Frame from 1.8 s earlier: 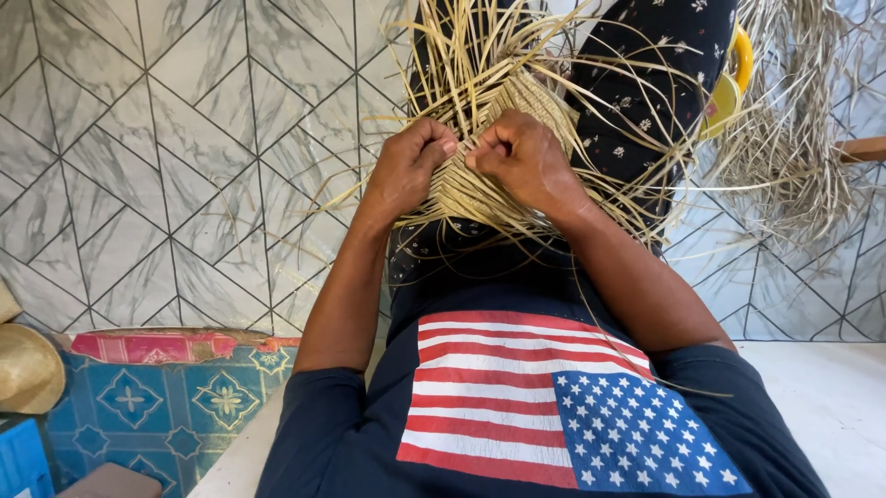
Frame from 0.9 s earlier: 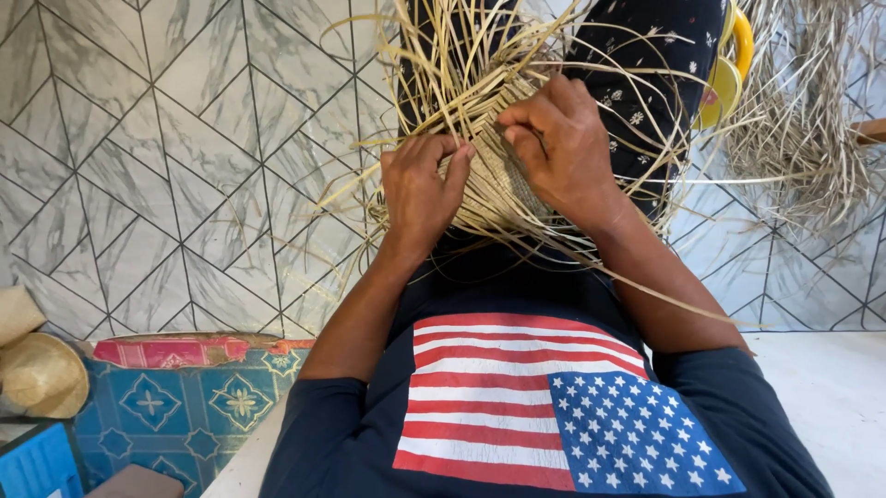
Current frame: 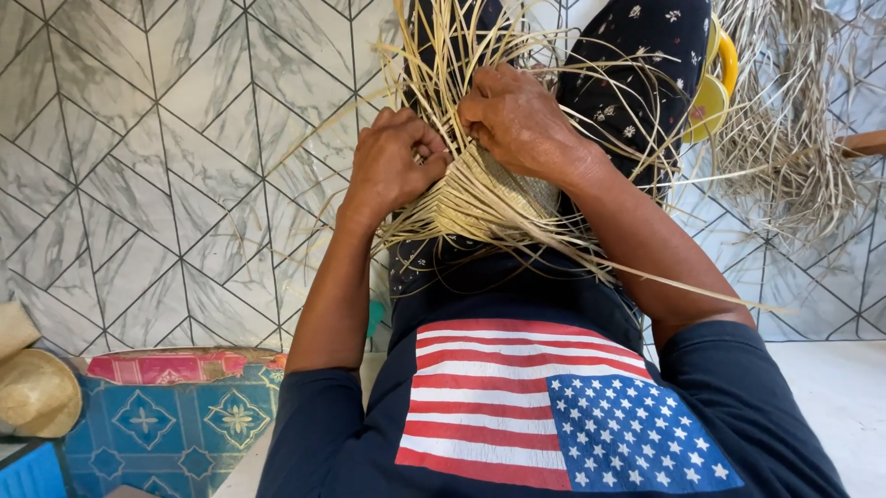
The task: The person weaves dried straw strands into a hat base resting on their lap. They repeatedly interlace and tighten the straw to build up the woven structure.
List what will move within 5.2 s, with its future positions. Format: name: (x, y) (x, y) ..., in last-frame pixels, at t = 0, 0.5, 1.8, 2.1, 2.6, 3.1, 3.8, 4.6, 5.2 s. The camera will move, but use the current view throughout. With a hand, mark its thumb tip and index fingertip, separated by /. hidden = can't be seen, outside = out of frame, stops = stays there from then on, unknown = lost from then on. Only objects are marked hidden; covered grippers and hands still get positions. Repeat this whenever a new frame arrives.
partly woven straw hat base: (490, 177) (489, 179) (492, 175) (496, 176) (517, 158) (527, 164) (496, 172) stops
left hand: (443, 159)/(435, 158) (413, 135)/(402, 116) (453, 227)/(451, 225) (482, 157)/(450, 152) (476, 130)/(460, 138) (485, 148)/(483, 132) (448, 164)/(447, 162) stops
right hand: (477, 122)/(475, 127) (465, 128)/(469, 128) (482, 101)/(480, 105) (478, 109)/(486, 106) (413, 267)/(413, 268) (356, 326)/(317, 332) (499, 140)/(500, 132) (470, 165)/(481, 172) (472, 168)/(481, 169)

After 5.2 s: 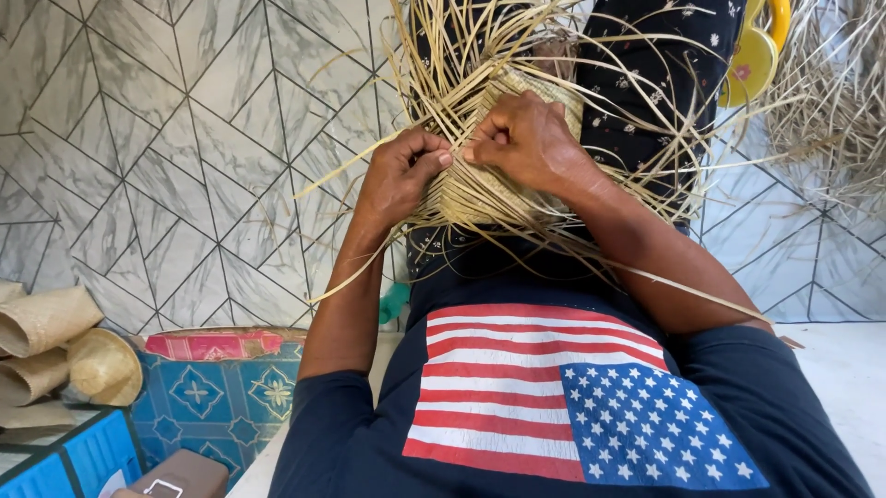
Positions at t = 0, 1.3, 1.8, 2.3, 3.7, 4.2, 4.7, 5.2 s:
partly woven straw hat base: (498, 155) (509, 118) (507, 109) (522, 107) (520, 96) (516, 99) (504, 103) (471, 114)
left hand: (449, 154)/(452, 149) (412, 200)/(413, 199) (380, 232)/(373, 237) (371, 251)/(365, 252) (659, 370)/(639, 311) outside unknown
right hand: (471, 154)/(482, 154) (524, 160)/(539, 151) (525, 162)/(537, 151) (540, 163)/(546, 147) (536, 153)/(543, 140) (529, 161)/(535, 148) (519, 160)/(525, 149) (552, 239)/(526, 212)

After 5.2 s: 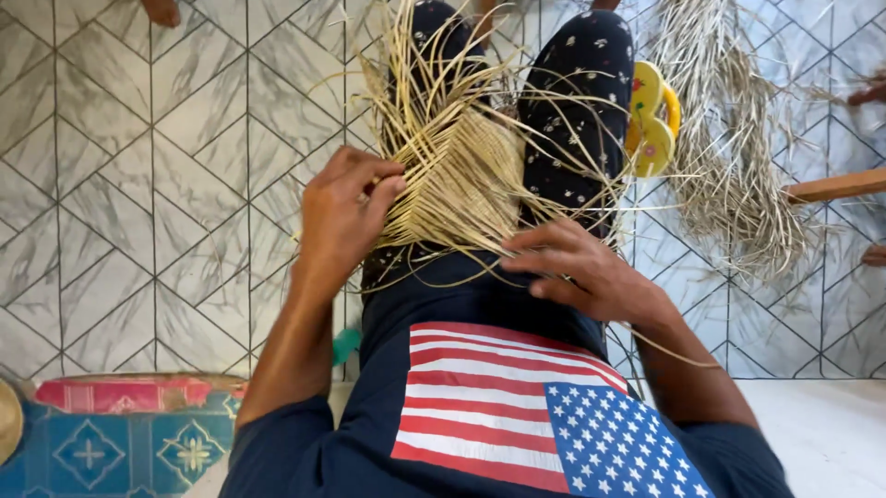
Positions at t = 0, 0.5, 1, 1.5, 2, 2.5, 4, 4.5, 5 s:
left hand: (406, 178)/(404, 170) (430, 173)/(412, 173) (421, 188)/(420, 183) (424, 186)/(423, 179) (429, 187)/(429, 186) (426, 182)/(419, 182) (419, 186)/(422, 184) (417, 176)/(417, 173) (419, 181)/(418, 177)
right hand: (527, 290)/(505, 266) (675, 288)/(658, 271) (467, 197)/(453, 195) (434, 171)/(442, 166) (407, 130)/(416, 139) (409, 151)/(421, 152) (391, 150)/(401, 154) (425, 190)/(434, 183) (445, 175)/(452, 167)

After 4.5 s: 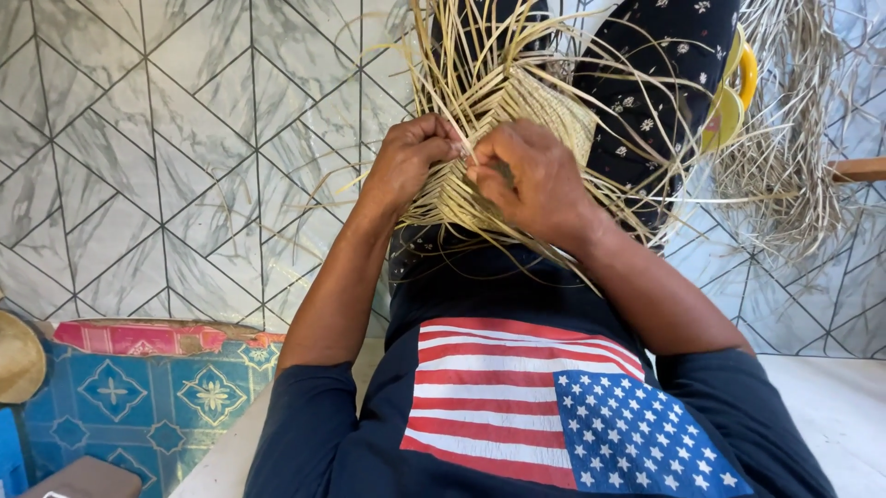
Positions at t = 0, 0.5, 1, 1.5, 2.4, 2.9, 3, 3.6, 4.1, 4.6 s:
partly woven straw hat base: (507, 152) (509, 157) (511, 155) (509, 170) (504, 170) (510, 165) (512, 168) (518, 169) (508, 172) (518, 161)
left hand: (461, 148)/(461, 145) (463, 154)/(462, 150) (472, 152)/(471, 151) (466, 150)/(456, 149) (459, 141)/(453, 154) (469, 139)/(459, 151) (475, 136)/(457, 153) (487, 147)/(474, 140) (472, 144)/(462, 155) (488, 132)/(477, 145)
right hand: (473, 169)/(484, 161) (510, 164)/(519, 155) (486, 165)/(488, 158) (494, 130)/(496, 140) (453, 121)/(467, 118) (504, 156)/(507, 155) (521, 127)/(527, 136) (482, 99)/(486, 124) (471, 111)/(485, 109) (498, 170)/(510, 155)

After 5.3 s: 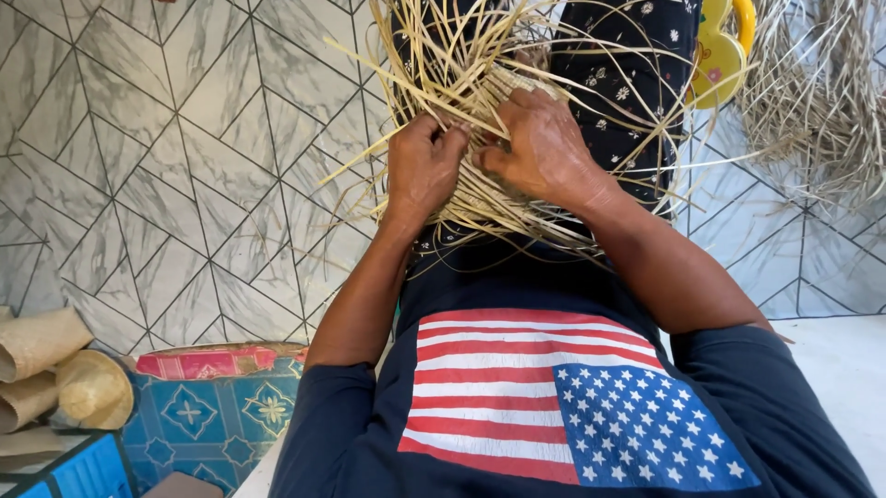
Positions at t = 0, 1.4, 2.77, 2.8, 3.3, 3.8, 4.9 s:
partly woven straw hat base: (496, 155) (491, 157) (484, 156) (486, 155) (472, 166) (485, 178) (478, 175)
left hand: (460, 128)/(464, 135) (460, 117)/(453, 134) (459, 121)/(452, 121) (458, 122)/(451, 125) (415, 21)/(416, 27) unknown
right hand: (488, 150)/(509, 143) (484, 137)/(502, 115) (449, 274)/(437, 201) (445, 259)/(443, 190) (479, 225)/(475, 176) (523, 236)/(518, 180) (485, 155)/(491, 149)

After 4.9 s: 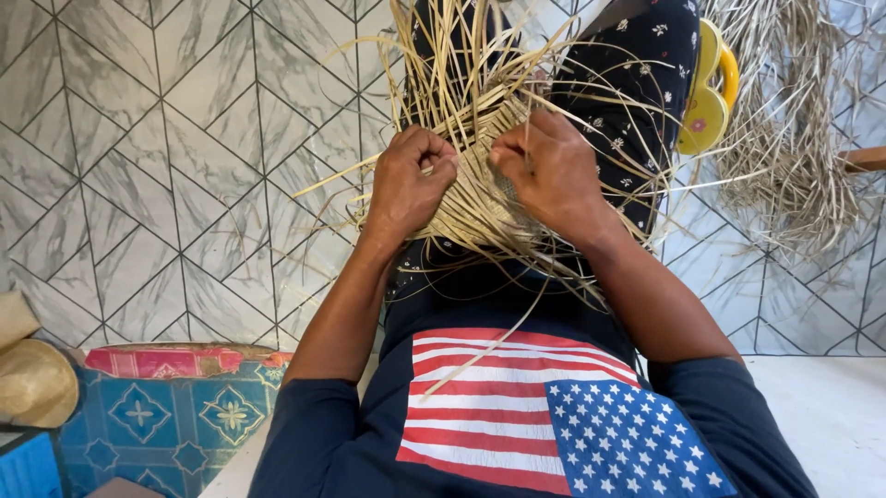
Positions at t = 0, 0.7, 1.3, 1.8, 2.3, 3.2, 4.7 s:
partly woven straw hat base: (485, 177) (486, 179) (484, 175) (491, 175) (492, 182) (484, 190) (508, 177)
left hand: (453, 164)/(451, 160) (442, 161)/(445, 159) (445, 158)/(445, 161) (436, 150)/(451, 143) (447, 153)/(441, 157) (464, 121)/(436, 128) (464, 127)/(440, 141)
right hand: (494, 158)/(501, 152) (571, 109)/(533, 129) (463, 148)/(465, 139) (864, 188)/(692, 210) unknown

